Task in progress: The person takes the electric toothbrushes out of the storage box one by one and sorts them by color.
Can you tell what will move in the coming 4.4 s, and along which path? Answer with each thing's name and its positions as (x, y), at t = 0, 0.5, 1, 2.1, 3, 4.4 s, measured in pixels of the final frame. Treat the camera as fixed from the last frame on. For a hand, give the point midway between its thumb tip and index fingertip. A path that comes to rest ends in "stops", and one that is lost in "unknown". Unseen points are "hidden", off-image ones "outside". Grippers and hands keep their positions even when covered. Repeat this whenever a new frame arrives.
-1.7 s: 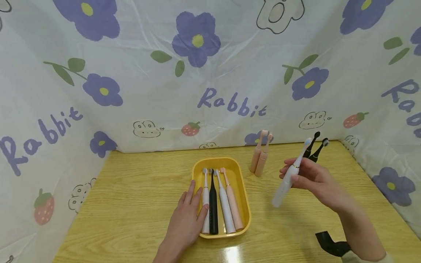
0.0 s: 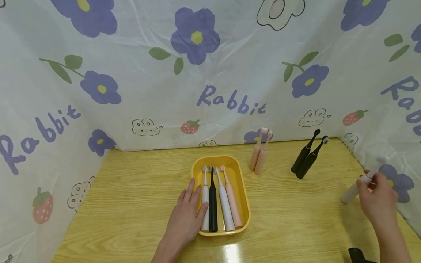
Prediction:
right hand: (353, 175) (358, 178) (388, 165) (209, 165) (205, 169) (212, 191)

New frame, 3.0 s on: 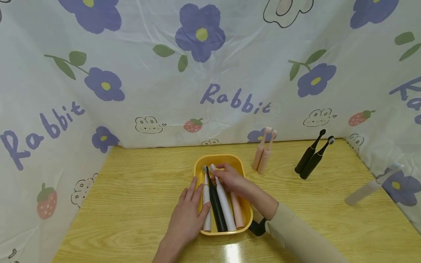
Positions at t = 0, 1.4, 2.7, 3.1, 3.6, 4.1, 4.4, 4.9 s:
white electric toothbrush: (224, 201) (226, 199) (334, 194) (367, 199) (383, 199) (379, 197) stops
right hand: (208, 168) (215, 191) (324, 186) (363, 188) (384, 189) (376, 189) (373, 189) (371, 191)

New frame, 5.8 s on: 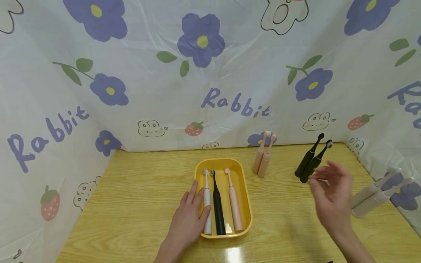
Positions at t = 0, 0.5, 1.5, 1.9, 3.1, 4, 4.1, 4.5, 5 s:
white electric toothbrush: (207, 201) (207, 201) (207, 201) (207, 203) (216, 202) (273, 182) (293, 177) (344, 192) (385, 215)
right hand: (311, 170) (228, 169) (200, 172) (196, 179) (205, 190) (267, 174) (284, 171) (336, 186) (387, 202)

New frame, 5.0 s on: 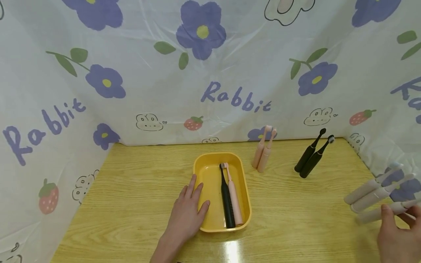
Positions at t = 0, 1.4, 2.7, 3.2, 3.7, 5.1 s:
black electric toothbrush: (226, 198) (226, 198) (224, 198) (215, 202) (222, 198) (327, 169)

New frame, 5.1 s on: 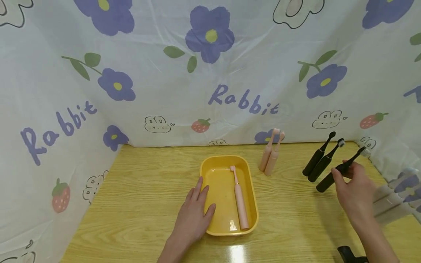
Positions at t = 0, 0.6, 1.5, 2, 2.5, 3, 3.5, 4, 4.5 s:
black electric toothbrush: (337, 173) (331, 171) (328, 172) (330, 170) stops
pink electric toothbrush: (239, 199) (239, 199) (239, 199) (239, 199) (239, 200) (239, 201) (233, 203) (230, 202) (231, 199)
right hand: (330, 165) (323, 165) (322, 162) (236, 182) (228, 182) (227, 181) (221, 186) (216, 182) (218, 177)

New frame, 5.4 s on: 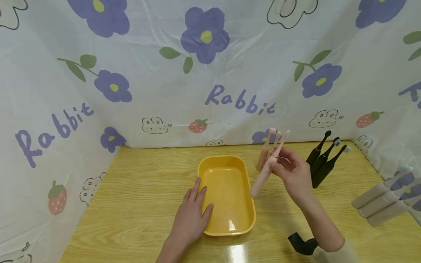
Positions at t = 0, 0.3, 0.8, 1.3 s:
pink electric toothbrush: (267, 169) (278, 164) stops
right hand: (264, 155) (274, 153) (272, 154) (270, 153)

